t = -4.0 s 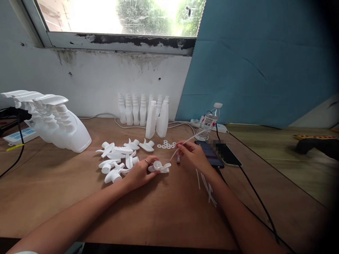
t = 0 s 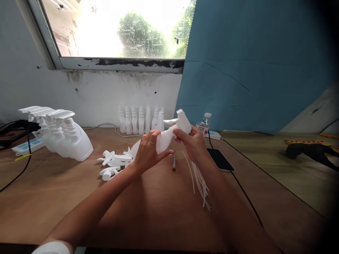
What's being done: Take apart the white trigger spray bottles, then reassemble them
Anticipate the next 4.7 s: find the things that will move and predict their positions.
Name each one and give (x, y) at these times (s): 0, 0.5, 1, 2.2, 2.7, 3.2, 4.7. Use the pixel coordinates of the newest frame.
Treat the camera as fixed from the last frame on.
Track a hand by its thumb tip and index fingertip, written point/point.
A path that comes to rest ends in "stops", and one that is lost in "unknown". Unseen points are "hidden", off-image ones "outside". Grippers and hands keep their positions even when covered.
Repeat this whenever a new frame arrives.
white trigger spray head: (180, 122) (157, 122) (148, 126) (148, 127) (148, 127) (149, 128) (81, 116)
white plastic bottle: (158, 143) (155, 153) (144, 155) (144, 155) (144, 155) (144, 156) (89, 143)
left hand: (172, 151)/(163, 131) (166, 145)/(157, 125) (145, 123)/(148, 118) (145, 125)/(148, 122) (145, 124)/(148, 123) (147, 126)/(150, 121) (94, 147)/(82, 140)
right hand: (174, 131)/(176, 129) (154, 127)/(157, 124) (151, 132)/(148, 131) (149, 133)/(149, 129) (149, 134)/(147, 133) (146, 134)/(148, 134) (170, 156)/(170, 160)

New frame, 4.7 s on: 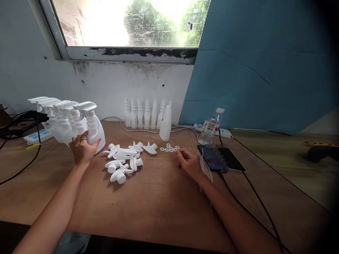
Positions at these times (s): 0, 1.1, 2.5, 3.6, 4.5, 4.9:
white trigger spray head: (135, 162) (135, 162) (155, 167) (155, 168) (158, 167) (158, 169)
small white ring gasket: hidden (172, 151) (156, 165) hidden (156, 167) (157, 170)
left hand: (99, 139)/(87, 132) (111, 142)/(108, 137) (156, 172)/(156, 161) (155, 172)/(158, 170) (156, 174)/(156, 163) (159, 176)/(160, 171)
right hand: (178, 152)/(177, 156) (170, 158)/(169, 156) (162, 165)/(158, 166) (161, 169)/(154, 170) (173, 162)/(162, 158) (198, 159)/(198, 161)

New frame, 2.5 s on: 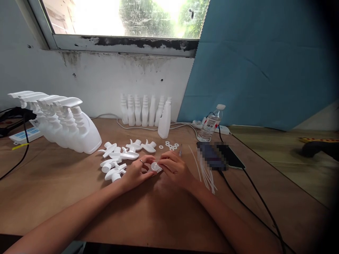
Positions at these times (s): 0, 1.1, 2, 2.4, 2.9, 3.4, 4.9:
thin white dip tube: hidden hidden hidden hidden (197, 167) (191, 154) (165, 140)
left hand: (156, 173)/(155, 160) (155, 172)/(157, 170) (155, 174)/(156, 163) (159, 177)/(160, 171) stops
right hand: (162, 165)/(158, 166) (161, 169)/(154, 170) (173, 161)/(162, 157) (198, 157)/(198, 159) (195, 161)/(196, 161) (188, 150)/(186, 150) (159, 164)/(160, 169)

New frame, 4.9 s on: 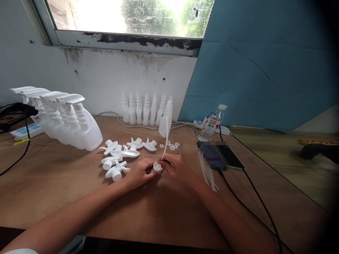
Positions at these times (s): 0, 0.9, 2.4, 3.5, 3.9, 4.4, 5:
white trigger spray head: (157, 167) (156, 167) (222, 133) (178, 108) (164, 114) (159, 116) (160, 115)
thin white dip tube: (167, 138) (149, 152) (186, 129) hidden hidden hidden hidden
white plastic bottle: (165, 120) (165, 120) (166, 122) (164, 145) (155, 148) stops
left hand: (160, 173)/(161, 168) (159, 172)/(158, 171) (171, 122)/(164, 110) (175, 149)/(162, 130) (166, 143)/(158, 125) (154, 114)/(155, 110) (153, 113)/(156, 111)
right hand: (161, 162)/(161, 168) (158, 163)/(161, 170) (224, 133)/(219, 133) (172, 118)/(169, 112) (160, 124)/(158, 121) (153, 126)/(156, 121) (153, 124)/(156, 121)

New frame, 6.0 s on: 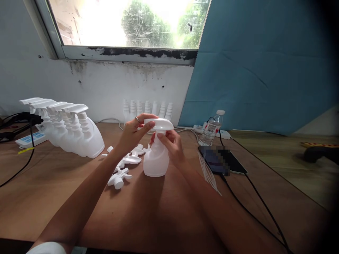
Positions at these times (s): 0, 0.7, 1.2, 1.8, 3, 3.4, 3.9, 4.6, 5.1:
white trigger spray head: (160, 126) (161, 126) (168, 126) (141, 124) (97, 108) stops
white plastic bottle: (156, 159) (156, 160) (163, 161) (119, 139) (106, 135) stops
white trigger spray head: (132, 160) (132, 160) (132, 160) (132, 160) (132, 160) (137, 161) (146, 168) (159, 175) (159, 175)
small white ring gasket: hidden hidden hidden hidden hidden hidden (174, 155) (168, 163) (159, 170)
left hand: (156, 123)/(157, 120) (157, 124)/(158, 120) (151, 141)/(151, 145) (127, 141)/(123, 131) (107, 139)/(98, 133) (140, 153)/(138, 148) (147, 165)/(149, 160) (157, 179)/(160, 171) (156, 179)/(157, 172)
right hand: (157, 133)/(157, 131) (156, 133)/(157, 133) (156, 134)/(161, 140) (179, 122)/(187, 107) (196, 116)/(197, 114) (177, 151)/(174, 152) (178, 160)/(174, 159) (170, 163)/(169, 165) (164, 173)/(159, 175)

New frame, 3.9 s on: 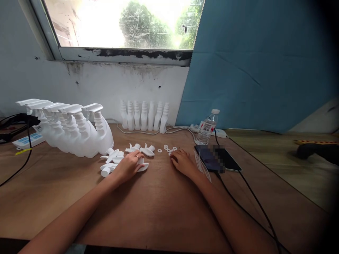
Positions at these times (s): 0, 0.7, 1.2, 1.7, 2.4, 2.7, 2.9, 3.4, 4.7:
white trigger spray head: (141, 166) (153, 173) stops
small white ring gasket: (171, 154) (163, 162) (154, 168) stops
thin white dip tube: hidden hidden hidden hidden hidden hidden (200, 178) (197, 167) (176, 143)
left hand: (143, 163)/(145, 159) (153, 177)/(155, 170) (152, 178)/(153, 170) (154, 176)/(155, 172) (153, 177)/(154, 169) (154, 177)/(154, 172) (154, 177)/(155, 171) (154, 177)/(155, 171) (154, 177)/(156, 167)
right hand: (174, 158)/(171, 158) (165, 161)/(165, 163) (159, 171)/(154, 173) (157, 173)/(152, 173) (179, 153)/(178, 154) (196, 163)/(198, 163) (195, 158)/(196, 160) (199, 140)/(197, 142) (170, 155)/(168, 156)

